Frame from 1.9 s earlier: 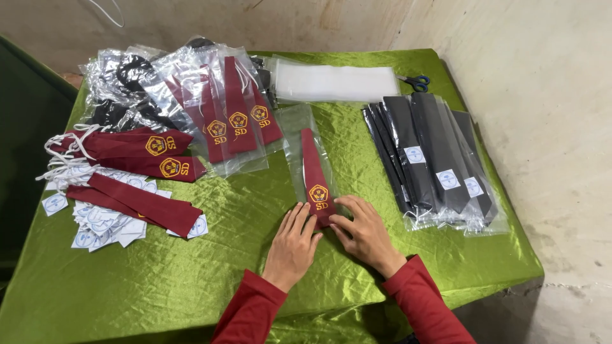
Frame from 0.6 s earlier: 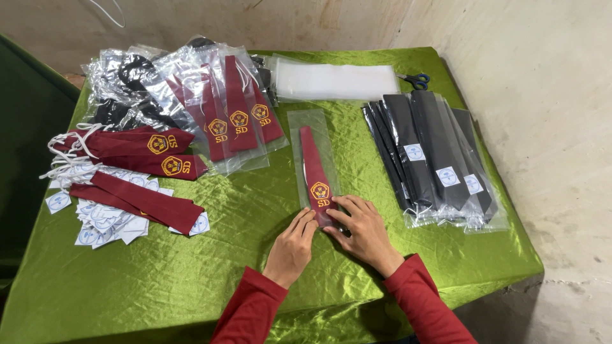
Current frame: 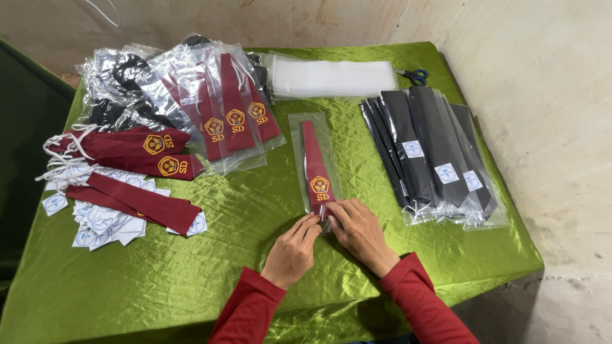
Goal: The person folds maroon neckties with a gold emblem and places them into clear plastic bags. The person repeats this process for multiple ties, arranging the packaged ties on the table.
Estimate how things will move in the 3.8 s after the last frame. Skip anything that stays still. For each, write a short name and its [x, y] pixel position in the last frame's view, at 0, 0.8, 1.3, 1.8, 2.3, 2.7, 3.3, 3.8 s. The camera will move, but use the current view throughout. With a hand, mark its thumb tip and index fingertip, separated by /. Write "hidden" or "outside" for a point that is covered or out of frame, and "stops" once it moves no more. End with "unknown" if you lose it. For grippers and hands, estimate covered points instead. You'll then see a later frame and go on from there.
maroon necktie with gold emblem: [317, 172] [316, 181] [316, 184] [317, 183] [316, 184] [313, 183] [319, 180] [234, 98]
clear plastic bag: [316, 170] [316, 188] [317, 192] [316, 194] [316, 193] [313, 191] [321, 187] [236, 104]
left hand: [311, 233]/[320, 226] [322, 236]/[322, 213] [325, 240]/[323, 219] [323, 239]/[324, 223] [322, 237]/[324, 220] [318, 231]/[313, 211] [307, 184]/[282, 161] [225, 109]/[207, 98]
right hand: [330, 218]/[330, 203] [332, 238]/[329, 229] [340, 224]/[337, 206] [327, 222]/[315, 200] [314, 157]/[308, 138] [315, 140]/[325, 129] [326, 130]/[326, 131] [342, 128]/[336, 122]

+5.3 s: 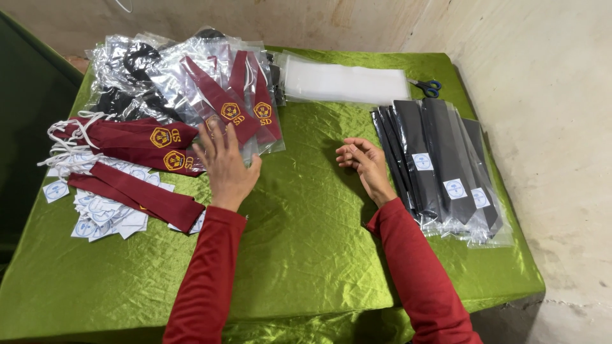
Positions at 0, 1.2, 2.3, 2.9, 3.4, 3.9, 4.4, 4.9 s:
maroon necktie with gold emblem: [147, 193] [149, 188] [330, 160] [331, 163] [328, 174] [324, 175] stops
left hand: [252, 158]/[230, 128] [193, 220]/[182, 212] [271, 163]/[264, 168] [295, 163]/[294, 148] [271, 182]/[274, 176] [321, 189]/[306, 162] [322, 192]/[309, 163] [293, 178]/[287, 170]
right hand: [352, 146]/[346, 140] [341, 161]/[337, 156] [379, 151]/[372, 157] [373, 154]/[370, 151] [366, 161]/[370, 152] [334, 178]/[337, 157] [335, 178]/[333, 158] [343, 173]/[349, 173]

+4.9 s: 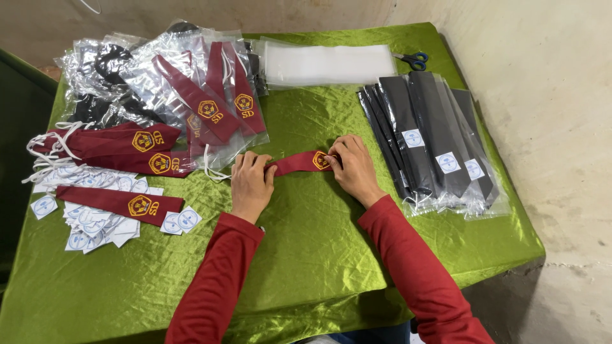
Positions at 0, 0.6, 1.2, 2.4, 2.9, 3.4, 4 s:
maroon necktie with gold emblem: [300, 162] [296, 163] [308, 188] [309, 195] [315, 192] [324, 194] [321, 204]
left hand: [275, 169]/[268, 161] [294, 161]/[307, 170] [302, 169]/[288, 152] [303, 166]/[308, 164] [322, 185]/[323, 194] [327, 196]/[331, 206] [309, 199]/[298, 219]
right hand: [325, 158]/[332, 157] [321, 158]/[321, 148] [301, 166]/[301, 171] [298, 169]/[299, 169] [308, 152]/[306, 155] [313, 137]/[311, 138] [314, 153]/[311, 139]

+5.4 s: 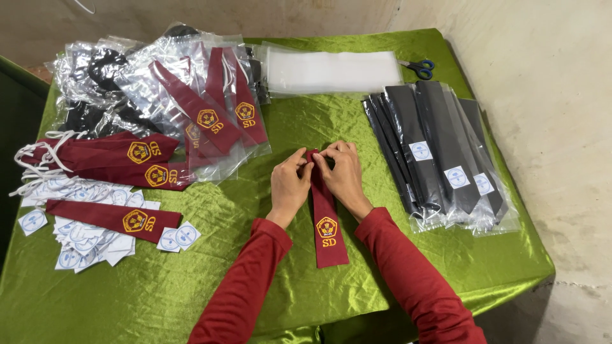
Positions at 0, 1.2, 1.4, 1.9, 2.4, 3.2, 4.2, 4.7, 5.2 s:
left hand: [311, 164]/[306, 150] [309, 170]/[306, 156] [308, 171]/[309, 155] [317, 237]/[330, 215] [343, 279]/[341, 245] [334, 212]/[318, 174] [302, 161]/[295, 154] [310, 158]/[308, 157] [316, 161]/[319, 153]
right hand: [315, 157]/[319, 161] [317, 162]/[310, 158] [316, 164]/[310, 159] [318, 166]/[307, 161] [315, 165]/[306, 159] [317, 166]/[306, 161] [316, 168]/[308, 161] [320, 163]/[313, 144] [321, 158]/[318, 154]

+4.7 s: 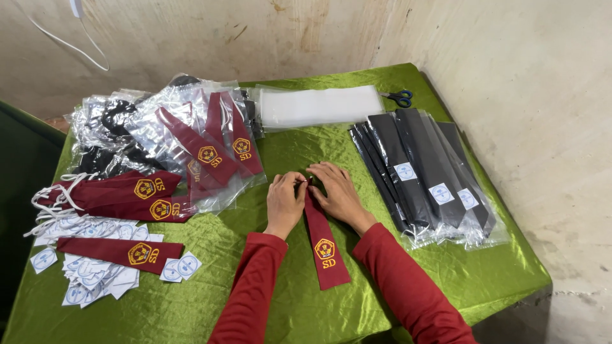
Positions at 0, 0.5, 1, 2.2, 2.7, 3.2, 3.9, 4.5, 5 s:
left hand: [305, 185]/[303, 184] [310, 187]/[312, 179] [310, 185]/[311, 181] [328, 203]/[327, 212] [331, 239]/[310, 242] [303, 179]/[299, 172] [309, 187]/[303, 190] [292, 173]/[298, 178] [297, 177]/[301, 183]
right hand: [313, 189]/[307, 172] [314, 185]/[311, 181] [315, 182]/[313, 178] [315, 176]/[315, 176] [319, 172]/[321, 171] [318, 174]/[315, 174] [317, 174]/[314, 176] [328, 167]/[329, 159] [330, 134]/[335, 133]

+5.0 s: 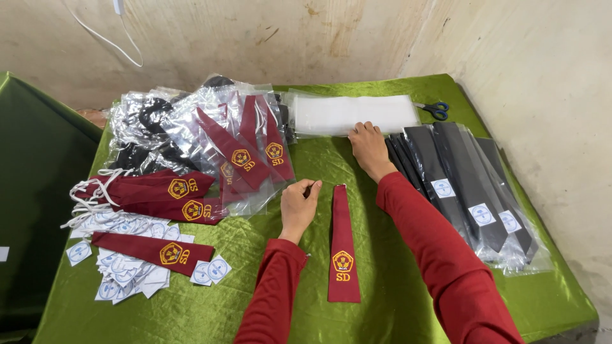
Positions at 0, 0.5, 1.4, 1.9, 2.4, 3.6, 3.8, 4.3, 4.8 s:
maroon necktie with gold emblem: [342, 245] [342, 245] [342, 245] [342, 245] [342, 245] [330, 233] [331, 233] [329, 233] [328, 225]
clear plastic bag: hidden [322, 102] [317, 140] [321, 142] [324, 142] [325, 169] [321, 182] [325, 209] [324, 207]
left hand: [317, 183]/[321, 189] [322, 176]/[314, 166] [319, 174]/[308, 161] [322, 183]/[315, 168] [326, 185]/[311, 166] [340, 290]/[324, 245] [340, 287]/[320, 236] [340, 286]/[322, 243] [329, 271]/[326, 259]
right hand: [351, 139]/[356, 138] [348, 111]/[348, 109] [338, 180]/[341, 170] [340, 174]/[346, 175] [340, 179]/[343, 174] [347, 214]/[347, 214] [350, 230]/[350, 231] [355, 271]/[355, 270] [339, 272]/[340, 261]

